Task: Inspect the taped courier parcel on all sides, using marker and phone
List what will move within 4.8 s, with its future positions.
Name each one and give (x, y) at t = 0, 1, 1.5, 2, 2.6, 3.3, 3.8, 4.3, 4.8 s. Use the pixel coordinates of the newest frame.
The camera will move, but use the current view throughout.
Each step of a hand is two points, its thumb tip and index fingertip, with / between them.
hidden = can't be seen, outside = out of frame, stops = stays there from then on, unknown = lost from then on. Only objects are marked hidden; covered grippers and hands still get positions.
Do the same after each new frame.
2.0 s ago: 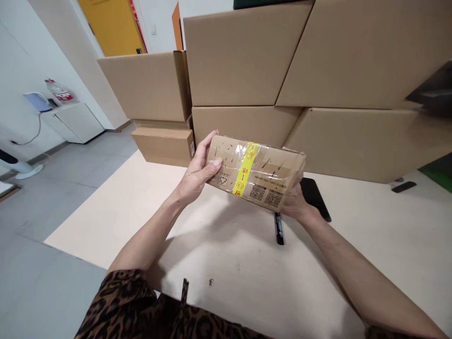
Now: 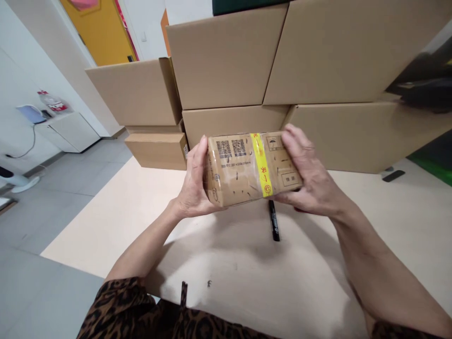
cardboard parcel with yellow tape: (251, 169) (236, 188) (259, 159) (245, 169) (245, 187) (268, 165) (260, 164) (244, 151) (236, 155)
left hand: (238, 211)/(207, 137) (250, 239)/(269, 173) (217, 165)/(197, 139) (227, 168)/(220, 155) (239, 201)/(241, 159) (219, 197)/(217, 146) (227, 183)/(211, 136) (242, 191)/(189, 139) (244, 192)/(199, 140)
right hand: (261, 198)/(278, 136) (245, 215)/(261, 170) (260, 196)/(283, 174) (246, 190)/(245, 170) (248, 204)/(236, 176) (284, 201)/(324, 130) (300, 161)/(304, 123) (251, 184)/(272, 146) (238, 189)/(232, 148)

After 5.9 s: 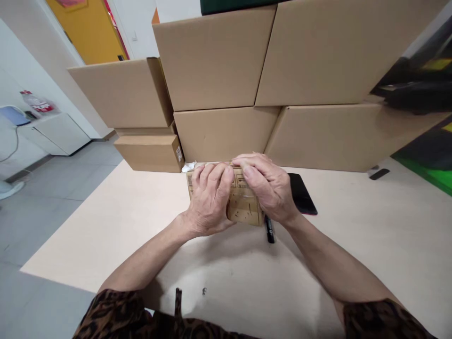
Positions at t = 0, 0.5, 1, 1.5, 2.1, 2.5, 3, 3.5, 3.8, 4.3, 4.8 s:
cardboard parcel with yellow tape: (237, 193) (228, 186) (235, 179) (244, 170) (229, 195) (242, 188) (223, 170) (218, 137) (227, 136) (227, 163) (231, 164)
left hand: (240, 205)/(230, 163) (246, 222)/(226, 152) (225, 214)/(213, 145) (221, 190)/(214, 155) (255, 221)/(248, 170) (207, 171)/(190, 135) (190, 151)/(205, 148) (200, 158)/(199, 146) (217, 179)/(192, 138) (195, 158)/(200, 141) (230, 190)/(184, 138)
right hand: (241, 171)/(229, 166) (228, 227)/(244, 146) unknown

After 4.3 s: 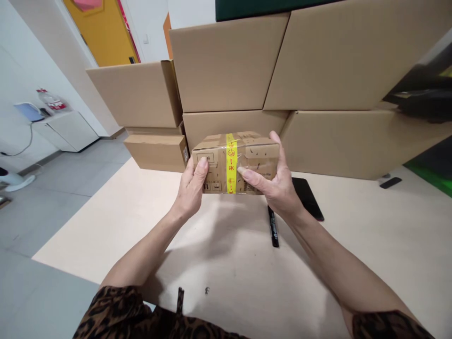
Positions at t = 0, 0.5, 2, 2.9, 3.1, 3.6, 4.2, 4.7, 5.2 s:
cardboard parcel with yellow tape: (235, 164) (239, 165) (271, 153) (253, 162) (253, 162) (245, 164) (245, 166) (247, 168) (248, 168)
black marker pen: (273, 226) (273, 226) (273, 226) (273, 226) (273, 226) (273, 226) (345, 199) (291, 187) (293, 185)
left hand: (204, 157)/(209, 142) (237, 190)/(193, 138) unknown
right hand: (243, 173)/(269, 128) (257, 158)/(271, 138) (309, 128)/(287, 123) (290, 152)/(268, 145) (291, 153)/(272, 149) (279, 220)/(261, 217) (305, 192)/(302, 190) (263, 179)/(263, 187) (264, 178)/(266, 187)

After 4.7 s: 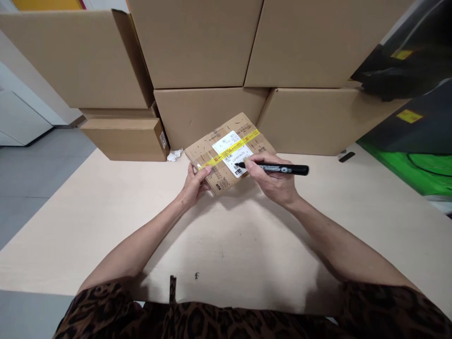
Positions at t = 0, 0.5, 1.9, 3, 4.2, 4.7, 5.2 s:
black marker pen: (274, 168) (277, 166) (243, 224) stops
black smartphone with red edge: hidden hidden (277, 173) (283, 167) (242, 172) (247, 168) (292, 156)
right hand: (245, 163)/(245, 170) (246, 161)/(248, 170) (268, 180)/(286, 166) (286, 174)/(292, 154) (251, 181)/(251, 158) (253, 176)/(255, 153) (292, 164)/(303, 147)

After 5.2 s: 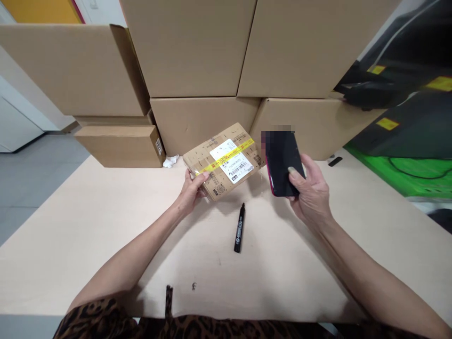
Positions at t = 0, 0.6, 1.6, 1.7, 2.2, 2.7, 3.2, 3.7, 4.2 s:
cardboard parcel with yellow tape: (225, 161) (225, 160) (231, 162) (233, 163) (225, 140) (223, 159) (218, 140) (229, 157) (212, 171)
black smartphone with red edge: (284, 163) (286, 184) (282, 201) stops
left hand: (212, 172)/(201, 169) (212, 171)/(202, 168) (205, 170)/(206, 166) (204, 169)/(205, 164) (181, 152)/(186, 144) (139, 131)/(180, 143) (163, 146)/(167, 143) (198, 165)/(184, 141) (148, 133)/(169, 139)
right hand: (285, 169)/(295, 153) (286, 179)/(294, 185) (273, 174)/(264, 164) (268, 169)/(258, 159) (259, 158)/(260, 123) (244, 178)/(260, 140) (276, 147)/(265, 128) (250, 173)/(262, 124) (232, 194)/(253, 172)

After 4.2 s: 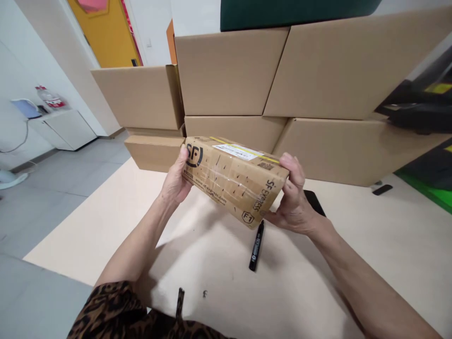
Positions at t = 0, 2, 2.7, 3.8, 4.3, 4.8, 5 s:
cardboard parcel with yellow tape: (234, 181) (257, 177) (235, 179) (248, 191) (250, 195) (265, 181) (254, 172)
left hand: (184, 143)/(199, 149) (205, 160)/(205, 145) (281, 300)/(271, 210) (220, 178)/(209, 140) (253, 215)/(253, 170) unknown
right hand: (253, 207)/(276, 186) (260, 214)/(319, 154) (259, 216)/(277, 196) (259, 205)/(281, 155) (261, 204)/(281, 159) (294, 169)/(285, 168) (286, 174)/(277, 158)

